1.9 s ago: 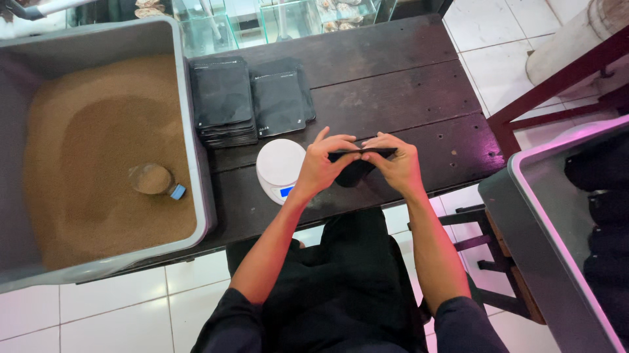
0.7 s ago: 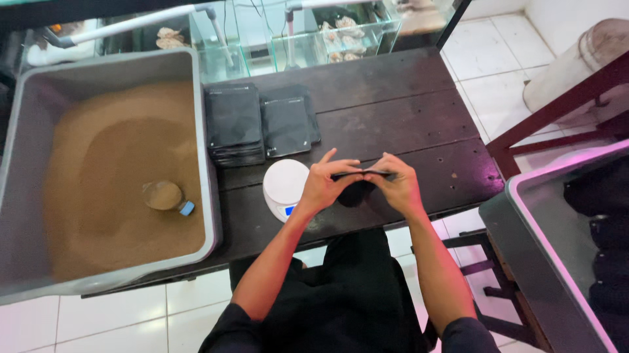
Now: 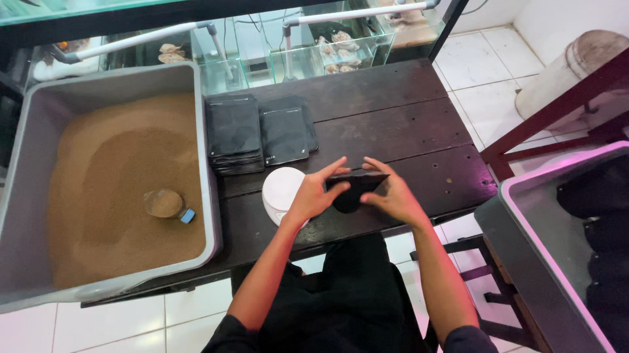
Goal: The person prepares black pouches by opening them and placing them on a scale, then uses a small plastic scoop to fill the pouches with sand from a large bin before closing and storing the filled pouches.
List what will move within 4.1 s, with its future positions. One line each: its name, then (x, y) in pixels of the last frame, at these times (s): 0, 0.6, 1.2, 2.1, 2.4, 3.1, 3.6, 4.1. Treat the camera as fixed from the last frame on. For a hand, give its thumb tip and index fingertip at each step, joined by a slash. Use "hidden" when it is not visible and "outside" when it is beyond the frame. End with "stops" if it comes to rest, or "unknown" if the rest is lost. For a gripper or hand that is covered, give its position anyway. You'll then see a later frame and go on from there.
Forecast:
black stand-up pouch: (354, 189) (393, 167) (563, 204) outside (616, 300) outside outside outside
left hand: (352, 191)/(352, 164) (393, 172)/(393, 154) (553, 213)/(567, 180) outside/(623, 285) outside/(599, 286) outside/(614, 304) outside/(628, 274) (611, 325)/outside
right hand: (357, 204)/(365, 169) (380, 187)/(397, 161) (522, 227)/(565, 212) outside outside/(617, 344) (565, 298)/(568, 289) (568, 326)/(564, 320) outside/(608, 333)

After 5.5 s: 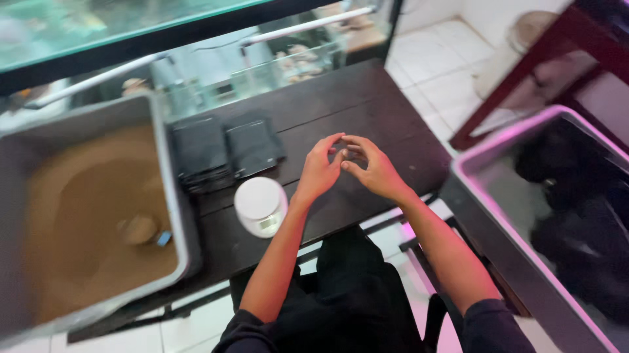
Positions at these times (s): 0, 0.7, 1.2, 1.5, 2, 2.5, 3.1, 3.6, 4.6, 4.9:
black stand-up pouch: (252, 148) (252, 148) (247, 141) (245, 153) (250, 148) (230, 151) (228, 148) (219, 161) (229, 173) (230, 169)
left hand: (350, 151)/(351, 130) (241, 161)/(242, 145) (237, 162)/(237, 148) (248, 154)/(238, 149) (208, 168)/(209, 155) (244, 173)/(216, 154) (243, 186)/(227, 159) (242, 181)/(235, 165) (244, 191)/(232, 169) (254, 177)/(237, 154)
right hand: (338, 167)/(342, 140) (246, 178)/(230, 152) (244, 167)/(238, 158) (241, 148)/(235, 144) (274, 140)/(286, 109) (261, 167)/(262, 160) (238, 205)/(231, 158) (251, 182)/(242, 167) (270, 171)/(261, 167) (266, 171)/(255, 164)

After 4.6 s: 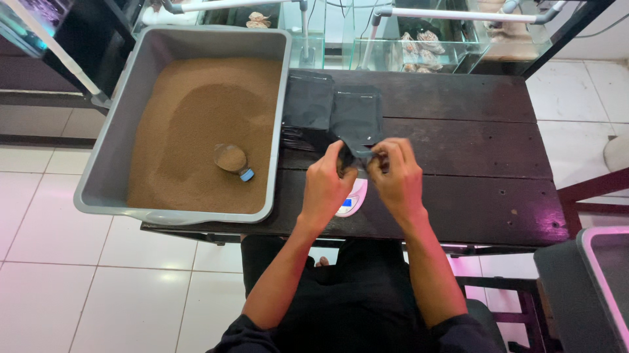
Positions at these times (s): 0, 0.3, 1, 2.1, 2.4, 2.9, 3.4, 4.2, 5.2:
black stand-up pouch: (332, 146) (336, 142) (366, 144) (383, 146) (381, 142) (376, 141) (353, 162) (367, 142) (360, 148)
left hand: (349, 172)/(349, 147) (366, 164)/(362, 135) (335, 141)/(316, 118) (318, 143)/(325, 137) (329, 136)/(332, 137) (312, 131)/(318, 135) (316, 126)/(316, 142) (317, 128)/(314, 128) (376, 180)/(349, 106)
right hand: (381, 163)/(378, 157) (379, 163)/(373, 151) (394, 176)/(384, 158) (410, 182)/(414, 184) (399, 188)/(401, 181) (406, 193)/(413, 203) (382, 209)/(394, 196) (408, 160)/(402, 159) (345, 193)/(346, 148)

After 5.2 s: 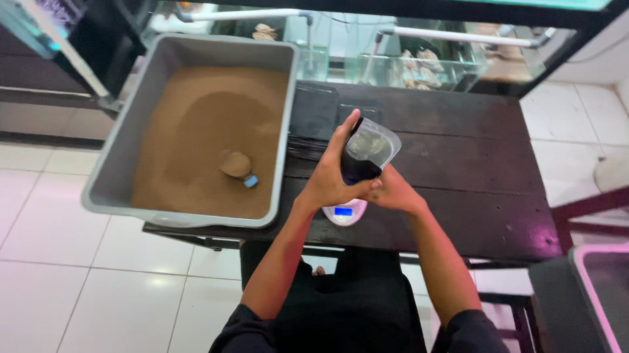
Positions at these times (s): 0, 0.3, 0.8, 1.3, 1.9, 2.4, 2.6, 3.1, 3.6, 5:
black stand-up pouch: (366, 157) (284, 139) (168, 150) (175, 150) (168, 152) (187, 153) (200, 154) (203, 156) (187, 147) (189, 149)
clear plastic scoop with blue handle: (237, 167) (237, 167) (237, 169) (238, 173) (236, 173) (254, 124) (260, 104) (229, 111) (257, 126) (234, 94)
left hand: (381, 188)/(357, 117) (306, 168)/(262, 103) (197, 148)/(136, 115) (207, 151)/(143, 115) (198, 146)/(133, 114) (224, 153)/(168, 116) (237, 160)/(192, 118) (241, 160)/(196, 119) (220, 147)/(164, 117) (215, 149)/(167, 123)
right hand: (348, 201)/(351, 158) (292, 193)/(285, 152) (243, 192)/(253, 179) (234, 192)/(241, 170) (238, 190)/(227, 161) (269, 135)/(264, 119) (274, 111)/(269, 95) (248, 107)/(228, 98) (261, 116)/(260, 117) (252, 93)/(222, 81)

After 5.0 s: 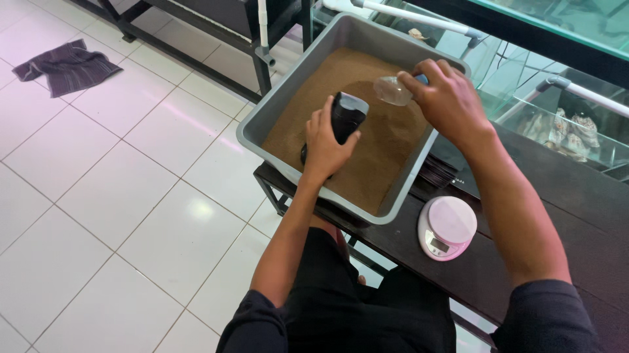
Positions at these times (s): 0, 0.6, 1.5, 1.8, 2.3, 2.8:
clear plastic scoop with blue handle: (395, 90) (364, 160) (400, 92) (397, 106) (393, 127) (377, 104)
left hand: (362, 135)/(333, 94) (359, 128)/(326, 85) (364, 144)/(342, 99) (364, 138)/(338, 92) (365, 141)/(342, 94) (371, 153)/(352, 102)
right hand: (419, 98)/(402, 76) (373, 174)/(368, 162) (423, 95)/(407, 84) (363, 166)/(363, 174) (411, 145)/(404, 128) (401, 105)/(387, 96)

